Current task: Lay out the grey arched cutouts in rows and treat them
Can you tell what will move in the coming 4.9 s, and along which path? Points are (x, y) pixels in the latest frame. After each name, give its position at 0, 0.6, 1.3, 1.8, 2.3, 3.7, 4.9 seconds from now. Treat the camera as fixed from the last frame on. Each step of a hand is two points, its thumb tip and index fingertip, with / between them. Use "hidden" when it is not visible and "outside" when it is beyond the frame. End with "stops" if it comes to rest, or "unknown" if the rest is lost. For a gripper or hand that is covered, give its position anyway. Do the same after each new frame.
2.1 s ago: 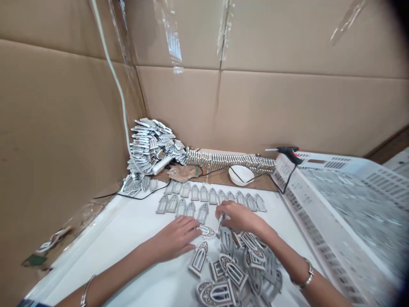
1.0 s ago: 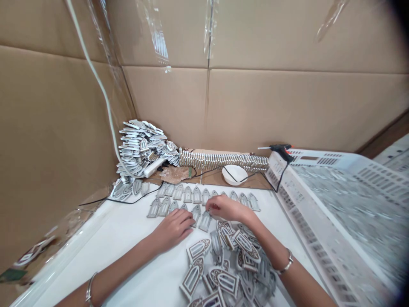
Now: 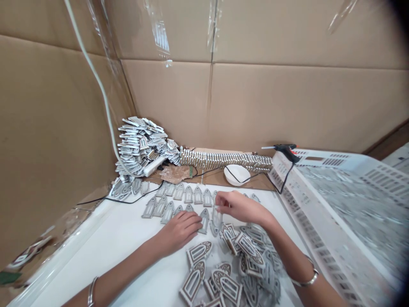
grey arched cutout: (217, 219) (214, 217) (207, 219) (207, 216) (208, 214) (207, 220) (207, 220)
left hand: (197, 233)/(203, 228) (193, 232)/(196, 227) (192, 232)/(196, 227) (192, 231)/(196, 226) (207, 237)/(214, 223) (207, 242)/(210, 233) (218, 270)/(227, 239)
right hand: (219, 209)/(216, 207) (215, 216)/(214, 217) (215, 234)/(208, 227) (218, 234)/(216, 236) (224, 243)/(218, 241) (221, 211)/(223, 210) (243, 234)/(241, 229)

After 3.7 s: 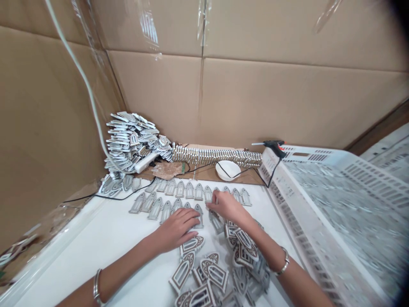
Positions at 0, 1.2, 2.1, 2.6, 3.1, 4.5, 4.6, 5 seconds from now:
grey arched cutout: hidden (233, 224) (231, 225) (219, 211) (223, 218) stops
grey arched cutout: hidden hidden hidden hidden (228, 238) (245, 241) (244, 235) hidden
left hand: (197, 234)/(200, 226) (206, 259)/(216, 231) (205, 255)/(213, 232) (205, 255)/(213, 232) (204, 255)/(212, 231) (245, 245)/(241, 240) (242, 236)/(239, 234) (237, 228)/(236, 227)
right hand: (211, 205)/(213, 204) (231, 226)/(230, 222) (233, 227)/(230, 221) (227, 215)/(221, 215) (236, 229)/(232, 219) (244, 207)/(244, 210) (244, 205)/(245, 208) (246, 201)/(242, 203)

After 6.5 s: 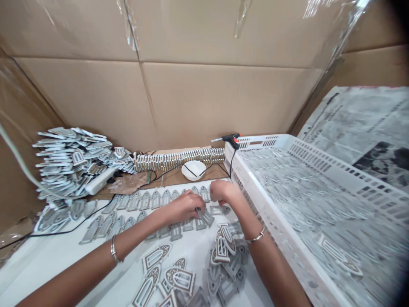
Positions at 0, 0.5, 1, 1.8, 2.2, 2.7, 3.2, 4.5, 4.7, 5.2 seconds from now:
grey arched cutout: hidden hidden hidden hidden hidden hidden (228, 204) hidden hidden (218, 211)
grey arched cutout: hidden hidden hidden hidden hidden hidden hidden (243, 224) (182, 223) (72, 255)
left hand: (203, 216)/(203, 214) (203, 209)/(210, 217) (205, 225)/(206, 215) (208, 227)/(208, 221) (215, 229)/(219, 222) (224, 230)/(227, 233) (225, 208)/(225, 201) (242, 231)/(238, 215) (183, 229)/(190, 215) (50, 283)/(85, 269)
right hand: (218, 202)/(216, 204) (222, 208)/(216, 205) (224, 212)/(220, 212) (222, 212)/(221, 210) (220, 187)/(219, 192) (226, 164)/(222, 170) (229, 162)/(225, 168) (228, 159)/(226, 166) (222, 161)/(221, 169) (173, 220)/(171, 225)

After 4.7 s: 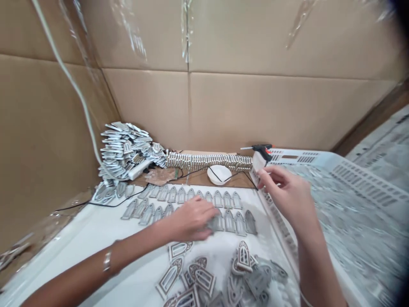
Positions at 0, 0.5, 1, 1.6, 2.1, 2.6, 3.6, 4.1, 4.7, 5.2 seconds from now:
grey arched cutout: (213, 223) (119, 226) (118, 223) (111, 229) stops
grey arched cutout: hidden (175, 248) (161, 256) (128, 248) (124, 231) stops
grey arched cutout: hidden (167, 281) (167, 281) (167, 281) (131, 280) (137, 242) (133, 233) stops
grey arched cutout: hidden hidden hidden hidden hidden hidden (165, 236) (151, 258) (137, 252) (135, 248)
grey arched cutout: hidden hidden hidden hidden hidden hidden (164, 275) (159, 275) (162, 251) (156, 255)
left hand: (210, 229)/(218, 217) (101, 244)/(124, 240) (107, 249)/(121, 242) (121, 260)/(124, 256) (122, 244)/(122, 236) (124, 259)/(129, 251) (151, 256)/(153, 256) (154, 267)/(159, 258) (143, 255)/(147, 247) (162, 260)/(165, 250)
right hand: (261, 172)/(258, 179) (201, 219)/(198, 222) (169, 253)/(162, 251) (147, 275)/(143, 266) (133, 275)/(131, 273) (149, 252)/(145, 252) (166, 244)/(166, 233) (161, 271)/(167, 255) (169, 256)/(170, 247) (171, 251)/(166, 241)

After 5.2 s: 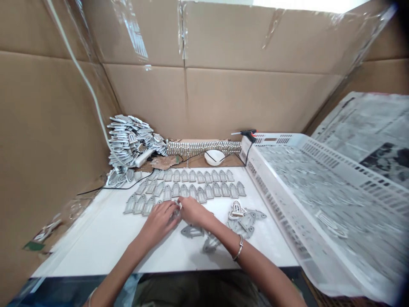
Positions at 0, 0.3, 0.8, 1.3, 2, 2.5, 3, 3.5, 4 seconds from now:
grey arched cutout: (178, 206) (177, 203) (175, 200) (169, 207) stops
grey arched cutout: hidden (208, 222) (207, 220) (207, 206) (183, 210) (178, 206) stops
grey arched cutout: hidden hidden hidden hidden (210, 208) (210, 208) (210, 206) (197, 205) (188, 213)
grey arched cutout: (192, 231) (192, 231) (192, 231) (203, 227) (214, 223) (214, 223) (207, 224) (209, 220) (199, 211)
left hand: (179, 216)/(179, 210) (181, 217)/(182, 215) (184, 222)/(184, 218) (200, 230)/(199, 227) (172, 224)/(176, 218) (161, 226)/(163, 217) (204, 211)/(206, 212) (195, 212)/(197, 211) (190, 225)/(189, 223)
right hand: (184, 210)/(178, 206) (205, 202)/(199, 199) (211, 227)/(207, 216) (208, 209)/(207, 208) (180, 210)/(181, 207) (183, 217)/(177, 214) (219, 225)/(211, 220) (223, 228)/(213, 220) (202, 216)/(202, 212)

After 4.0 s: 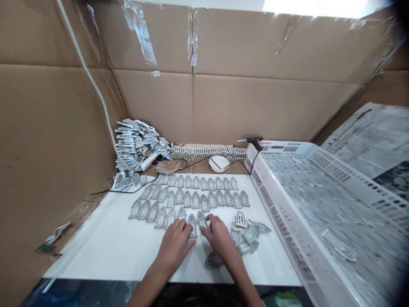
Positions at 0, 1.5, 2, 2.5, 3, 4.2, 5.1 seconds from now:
grey arched cutout: (240, 219) (240, 216) (220, 201) (229, 219) (225, 218) hidden (221, 219)
grey arched cutout: hidden hidden (238, 222) (241, 214) (234, 216) (230, 218) (230, 218)
grey arched cutout: hidden hidden (276, 225) (276, 225) (276, 225) (260, 228) (252, 226)
left hand: (192, 236)/(191, 233) (232, 222)/(235, 222) (219, 201)/(222, 199) (226, 208)/(228, 205) (222, 234)/(229, 229) (227, 238)/(234, 231) (201, 238)/(208, 227)
right hand: (204, 227)/(204, 222) (249, 217)/(241, 212) (239, 220)/(238, 218) (249, 215)/(247, 214) (243, 217)/(237, 218) (266, 237)/(242, 218) (261, 232)/(246, 223)

